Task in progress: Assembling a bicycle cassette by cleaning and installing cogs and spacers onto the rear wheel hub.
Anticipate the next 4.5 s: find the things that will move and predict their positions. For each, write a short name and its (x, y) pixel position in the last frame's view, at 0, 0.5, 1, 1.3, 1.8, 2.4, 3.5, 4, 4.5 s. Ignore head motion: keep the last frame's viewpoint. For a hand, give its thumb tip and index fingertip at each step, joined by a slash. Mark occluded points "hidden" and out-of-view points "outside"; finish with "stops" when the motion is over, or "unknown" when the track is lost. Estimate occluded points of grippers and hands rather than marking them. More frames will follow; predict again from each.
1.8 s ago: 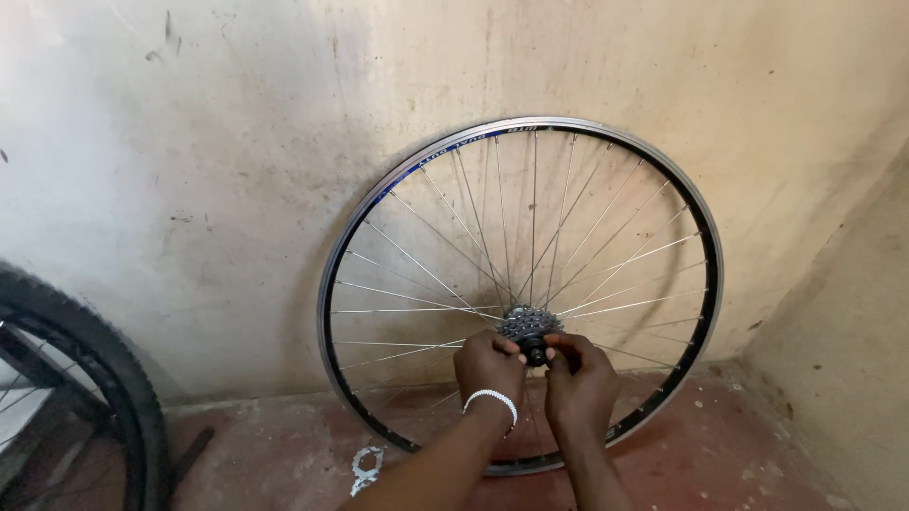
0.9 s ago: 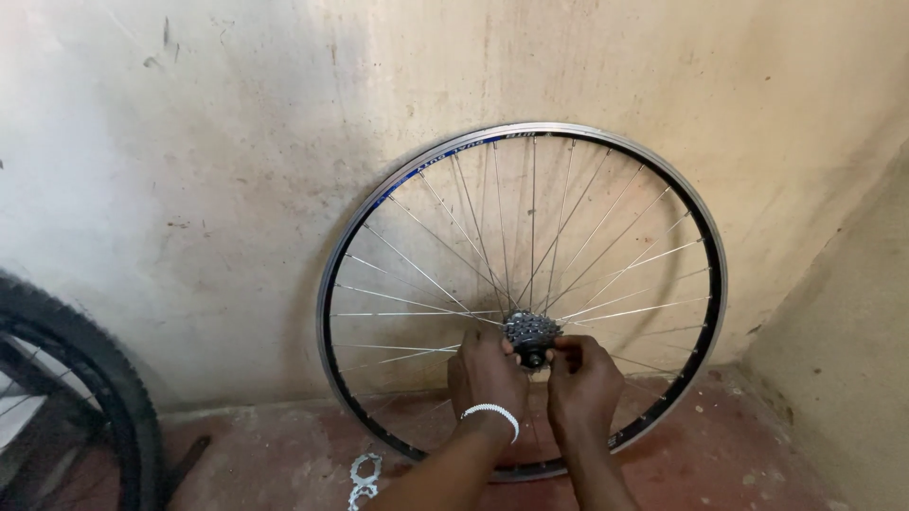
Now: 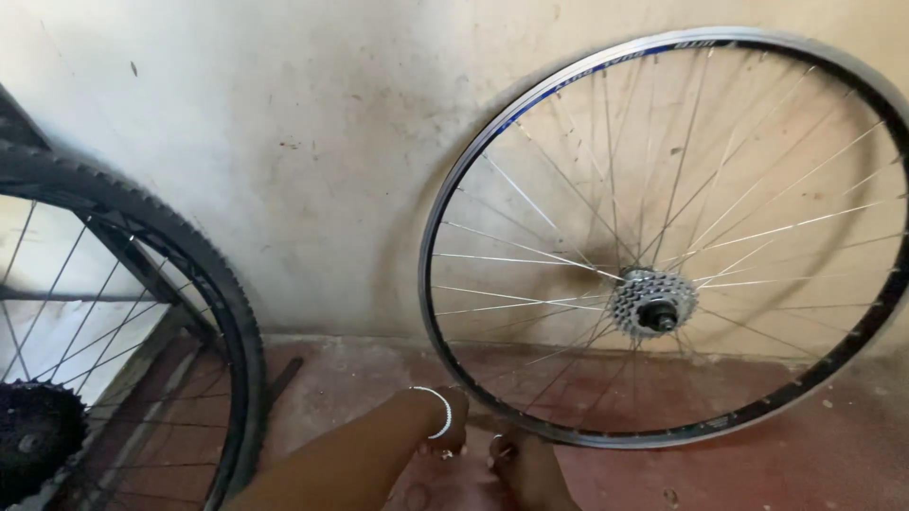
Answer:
larger silver cog: (445, 399) (432, 393) (431, 425) (440, 421) (580, 380) (778, 350) (687, 349) (667, 309) (660, 311)
left hand: (449, 443)/(457, 436) (433, 420)/(431, 392) (415, 434)/(423, 421) (427, 426)/(433, 411) (539, 345)/(544, 311) (700, 304)/(676, 272) (626, 325)/(639, 340) (620, 318)/(634, 314) (614, 305)/(630, 302)
right hand: (501, 459)/(483, 431) (448, 429)/(457, 399) (452, 430)/(457, 421) (468, 429)/(467, 412) (607, 327)/(592, 313) (796, 306)/(761, 268) (707, 347)/(703, 330) (675, 305)/(680, 293) (675, 307)/(680, 295)

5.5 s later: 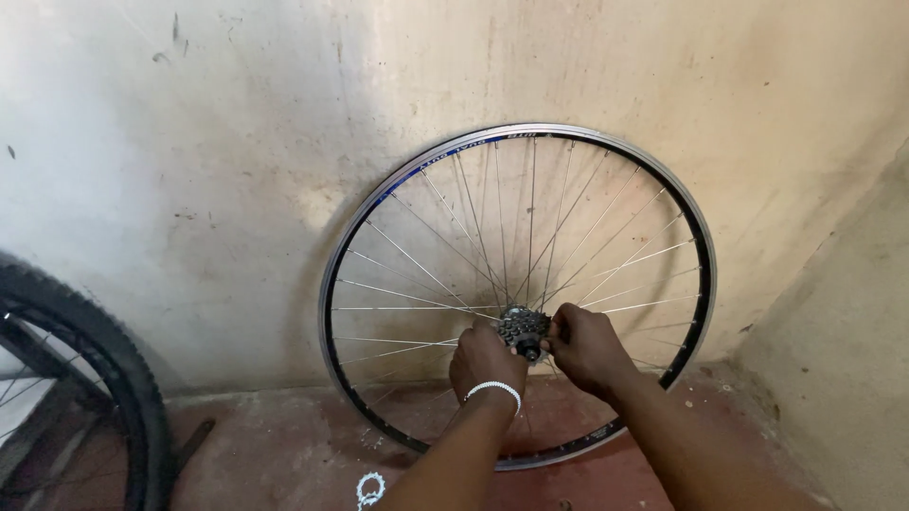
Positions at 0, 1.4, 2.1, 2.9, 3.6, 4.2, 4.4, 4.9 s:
smaller silver cog: (371, 502) (371, 502) (371, 502) (369, 494) (376, 495) (415, 432) (469, 417) (525, 355)
left hand: (509, 354)/(499, 348) (371, 469)/(368, 473) (363, 509)/outside (356, 498)/(358, 492) (355, 490)/(367, 483) (390, 389)/(404, 411) (448, 344)/(454, 390) (499, 340)/(519, 332)
right hand: (549, 340)/(554, 338) (400, 496)/(402, 499) outside (387, 483)/(386, 462) (389, 484)/(394, 477) (438, 418)/(440, 404) (490, 396)/(494, 375) (556, 361)/(554, 348)

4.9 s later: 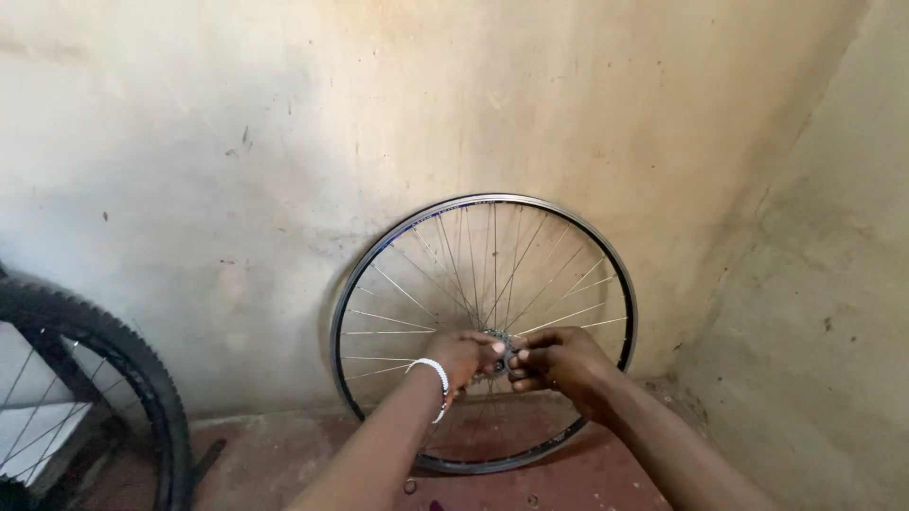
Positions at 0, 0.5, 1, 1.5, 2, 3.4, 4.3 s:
smaller silver cog: (500, 353) (497, 376) (495, 373) hidden hidden hidden hidden
left hand: (482, 348)/(497, 344) (465, 394)/(468, 394) (480, 368)/(481, 376) (494, 399)/(495, 405) (480, 369)/(480, 369) (479, 357)/(475, 356) (480, 355)/(477, 349)
right hand: (520, 353)/(520, 347) (509, 366)/(513, 364) (516, 355)/(515, 353) (507, 355)/(505, 358) (507, 347)/(507, 349) (516, 348)/(517, 358) (500, 360)/(504, 362)

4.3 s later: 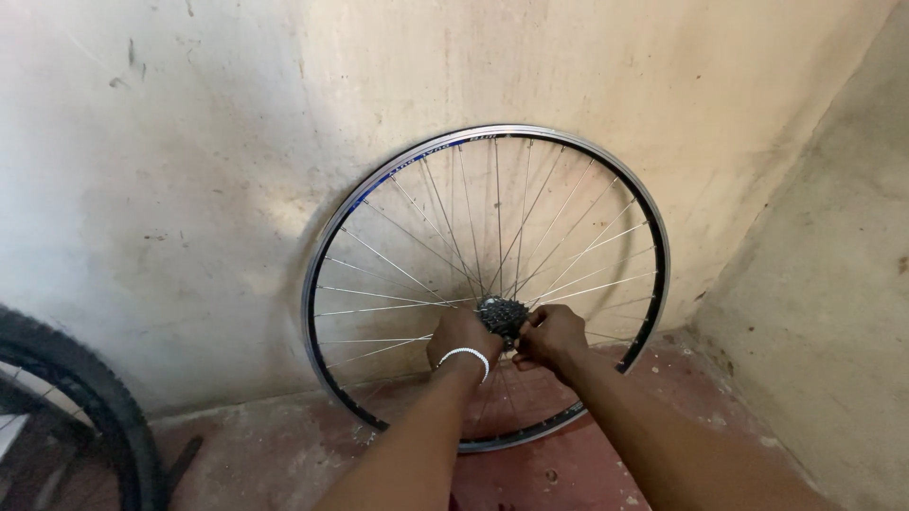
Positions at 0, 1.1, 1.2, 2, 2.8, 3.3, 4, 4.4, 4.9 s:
smaller silver cog: hidden hidden hidden (486, 336) (495, 344) (502, 340) (507, 340) (507, 370) (505, 336)
left hand: (484, 339)/(479, 330) (472, 342)/(473, 338) (472, 341)/(474, 337) (474, 332)/(474, 315) (472, 336)/(475, 321) (478, 331)/(483, 316) (486, 339)/(488, 321) (481, 371)/(486, 367) (477, 345)/(486, 344)
right hand: (507, 338)/(512, 338) (525, 321)/(538, 326) (527, 319)/(536, 326) (507, 332)/(510, 329) (516, 346)/(520, 330) (528, 339)/(525, 323) (528, 341)/(530, 326) (517, 360)/(524, 350) (517, 330)/(520, 322)

